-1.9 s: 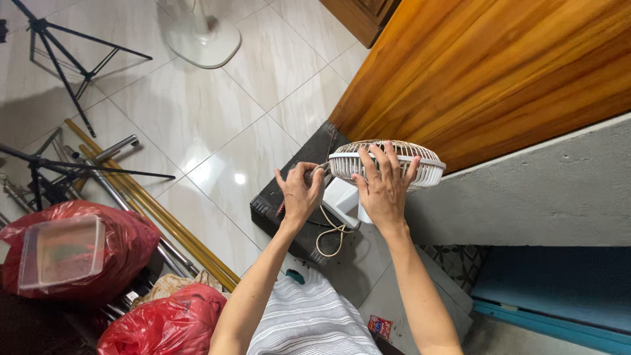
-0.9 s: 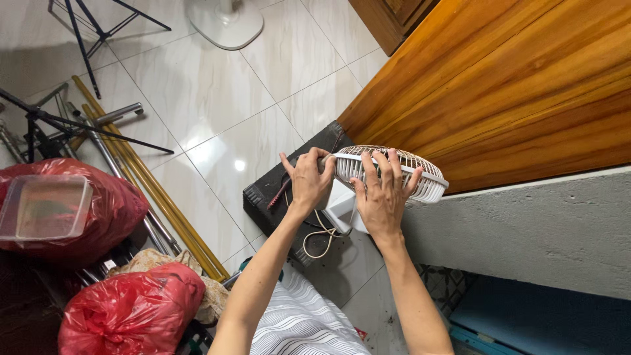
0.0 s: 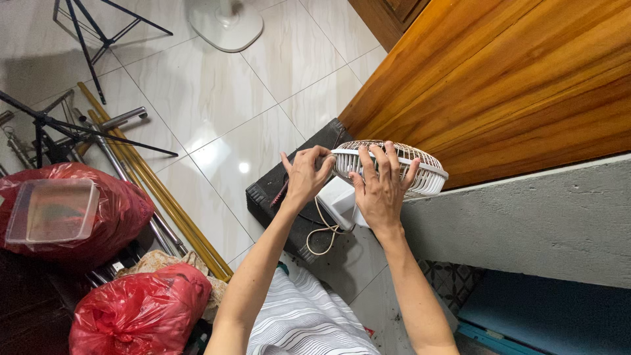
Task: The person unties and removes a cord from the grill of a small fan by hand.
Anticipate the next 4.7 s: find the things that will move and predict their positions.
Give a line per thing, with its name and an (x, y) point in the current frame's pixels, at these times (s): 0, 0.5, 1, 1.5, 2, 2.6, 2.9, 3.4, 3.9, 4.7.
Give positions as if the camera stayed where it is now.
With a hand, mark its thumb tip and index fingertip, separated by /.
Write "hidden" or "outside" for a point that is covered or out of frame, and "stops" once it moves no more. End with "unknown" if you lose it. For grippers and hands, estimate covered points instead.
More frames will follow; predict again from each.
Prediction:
grey-brown cloth rag: (322, 170) (319, 172) (321, 174) (321, 179) (315, 200) (323, 194) (320, 179) (324, 172) (327, 179) (325, 188)
left hand: (333, 160)/(329, 157) (328, 165)/(325, 163) (334, 169)/(329, 167) (333, 171)/(329, 170) (325, 180)/(320, 175) (333, 155)/(330, 154) (335, 170)/(330, 169) (332, 157)/(328, 158) (335, 162)/(332, 162) (341, 180)/(336, 175)

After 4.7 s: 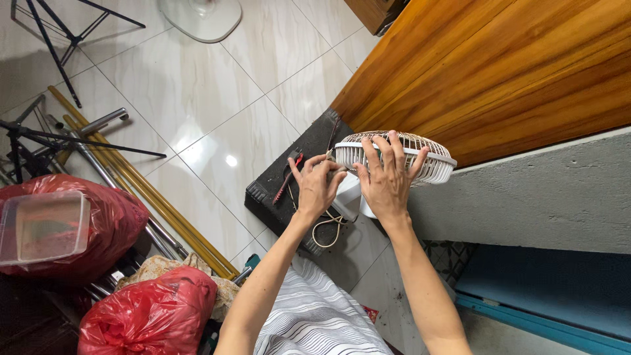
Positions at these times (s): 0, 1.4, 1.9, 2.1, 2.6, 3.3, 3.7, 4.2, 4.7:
grey-brown cloth rag: (329, 183) (326, 176) (327, 173) (330, 175) (333, 185) (329, 178) (324, 185) (315, 204) (321, 170)
left hand: (345, 174)/(340, 169) (334, 162)/(332, 158) (332, 151)/(332, 150) (336, 155)/(334, 153) (337, 164)/(335, 162) (342, 174)/(339, 170) (333, 157)/(332, 153) (335, 163)/(331, 160) (330, 154)/(330, 153)

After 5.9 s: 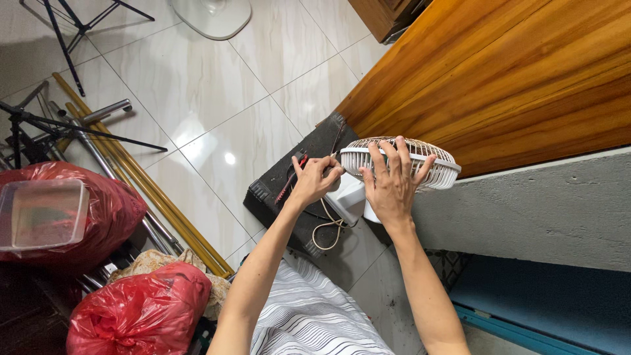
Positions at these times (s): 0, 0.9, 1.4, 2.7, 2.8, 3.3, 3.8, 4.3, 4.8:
grey-brown cloth rag: (330, 176) (329, 185) (328, 167) (333, 193) (332, 190) (327, 198) (333, 176) (335, 175) (324, 199)
left hand: (340, 171)/(337, 172) (337, 166)/(337, 169) (334, 161)/(336, 162) (341, 169)/(338, 167) (339, 166)/(336, 165) (334, 171)/(331, 169) (343, 169)/(339, 168) (346, 169)/(341, 168) (336, 188)/(332, 183)

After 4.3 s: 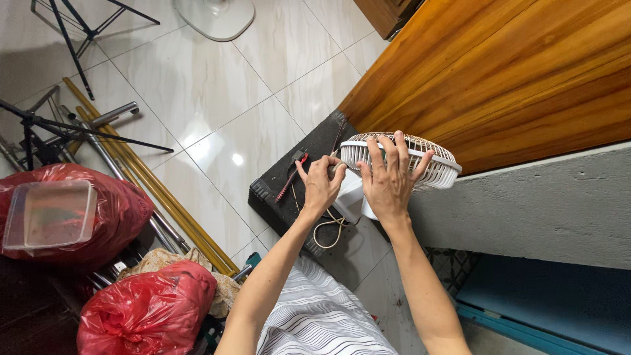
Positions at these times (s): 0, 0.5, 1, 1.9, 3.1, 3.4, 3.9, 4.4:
grey-brown cloth rag: (333, 173) (323, 197) (325, 171) (327, 179) (327, 173) (326, 166) (333, 172) (331, 168)
left hand: (345, 166)/(339, 165) (335, 186)/(331, 180) (333, 168)/(330, 162) (336, 157)/(335, 154) (338, 153)/(337, 152) (342, 178)/(343, 175) (343, 169)/(341, 168) (337, 161)/(337, 163)

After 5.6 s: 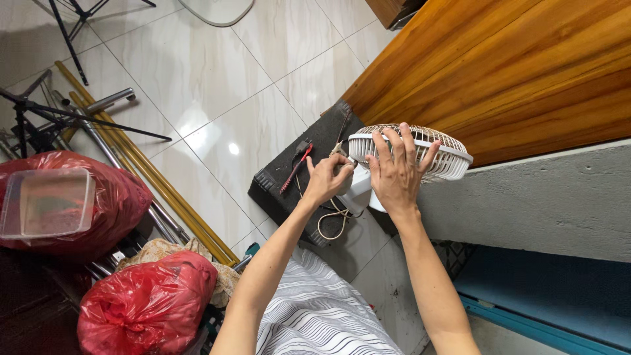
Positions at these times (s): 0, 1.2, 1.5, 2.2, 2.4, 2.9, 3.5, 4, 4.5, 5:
grey-brown cloth rag: (341, 175) (339, 166) (337, 179) (338, 161) (342, 166) (332, 162) (335, 184) (334, 180) (337, 154) (333, 185)
left hand: (351, 167)/(349, 166) (347, 159)/(345, 160) (343, 158)/(344, 160) (350, 159)/(345, 158) (354, 166)/(349, 162) (341, 157)/(339, 155) (344, 152)/(342, 152) (346, 160)/(345, 157) (344, 140)/(343, 143) (342, 163)/(341, 162)

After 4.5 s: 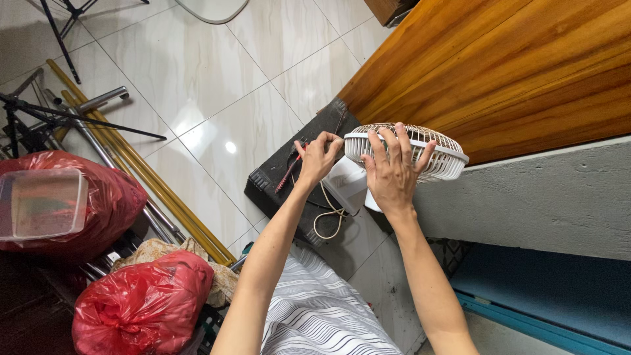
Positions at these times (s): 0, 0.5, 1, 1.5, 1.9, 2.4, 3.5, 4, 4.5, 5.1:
grey-brown cloth rag: (332, 153) (329, 185) (334, 175) (337, 176) (337, 168) (330, 178) (331, 184) (337, 170) (333, 181) (336, 169)
left hand: (339, 139)/(339, 142) (338, 162)/(337, 161) (338, 152)/(338, 154) (345, 163)/(345, 164) (338, 142)/(339, 142) (339, 139)/(340, 143) (340, 168)/(338, 171) (338, 147)/(340, 148) (338, 161)/(340, 161) (340, 156)/(341, 159)

